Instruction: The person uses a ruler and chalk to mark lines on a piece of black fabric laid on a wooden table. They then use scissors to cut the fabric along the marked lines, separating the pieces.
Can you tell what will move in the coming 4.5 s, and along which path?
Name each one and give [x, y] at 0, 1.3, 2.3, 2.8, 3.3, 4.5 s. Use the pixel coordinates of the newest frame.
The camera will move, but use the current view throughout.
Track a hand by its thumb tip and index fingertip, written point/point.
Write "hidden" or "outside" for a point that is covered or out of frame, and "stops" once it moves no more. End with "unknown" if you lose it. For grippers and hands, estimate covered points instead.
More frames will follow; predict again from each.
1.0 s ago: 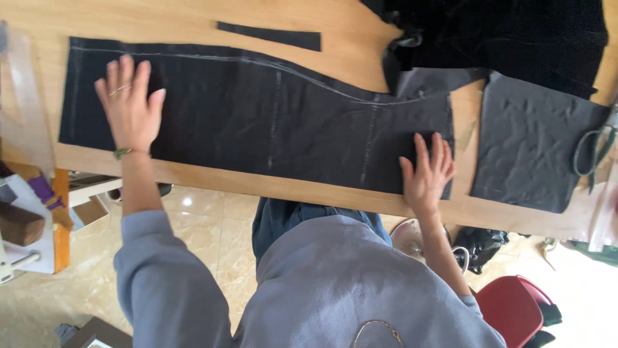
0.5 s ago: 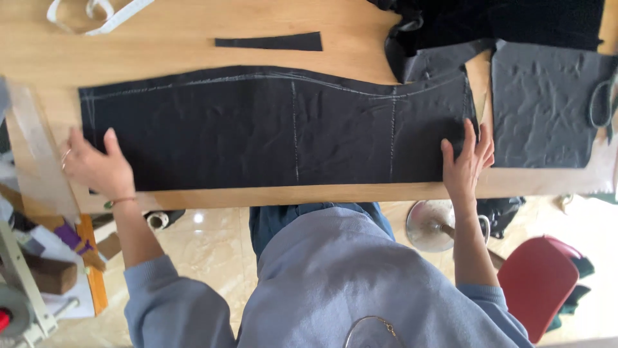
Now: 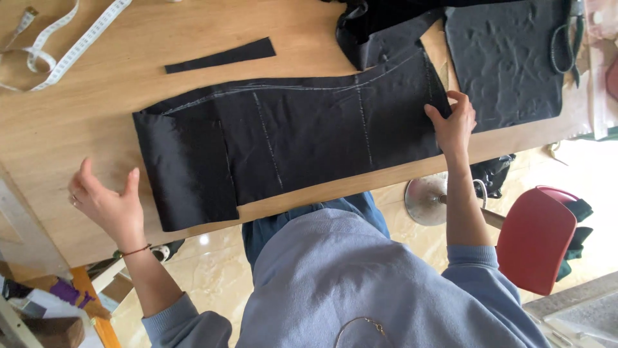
chalk-marked black fabric panel: [295, 140] outside outside stops
white measuring tape: [63, 48] [63, 48] [63, 48] [90, 21] outside outside
white tailor's chalk: hidden hidden [330, 52] [329, 56] [322, 58] outside
right hand: [429, 106]/[449, 95] outside [434, 88]/[448, 65] [335, 57]/[338, 49] [322, 53]/[331, 50] [492, 10]/[473, 23]

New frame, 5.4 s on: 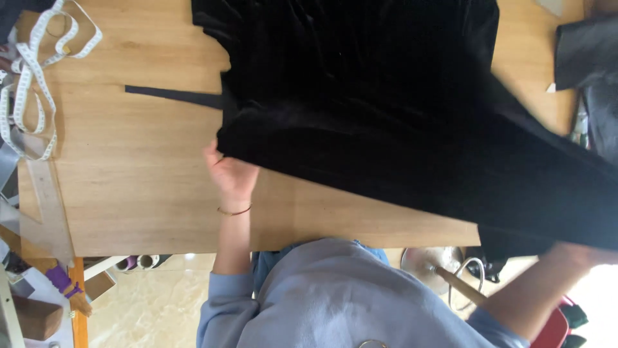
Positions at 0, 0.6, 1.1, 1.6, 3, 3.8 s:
large black velvet fabric: [367, 102] [333, 84] [307, 70] [244, 63] stops
wrinkled dark gray fabric piece: [507, 242] [529, 202] [512, 155] [491, 98] stops
long dark fabric strip: [327, 166] [327, 182] [301, 158] [306, 162] [309, 170] [228, 142]
green-handled scissors: [580, 126] [580, 126] [580, 126] [580, 126] [497, 221] [476, 211]
left hand: [212, 136]/[224, 132] [107, 145]/[119, 137] [48, 113]/[60, 91] [303, 160]/[297, 145] [410, 174]/[413, 172] [288, 167]/[263, 157]
right hand: [609, 210]/[584, 187] [595, 139]/[571, 136] [565, 96]/[553, 104] [432, 183]/[423, 175] [513, 227]/[471, 222] [490, 226]/[456, 205]

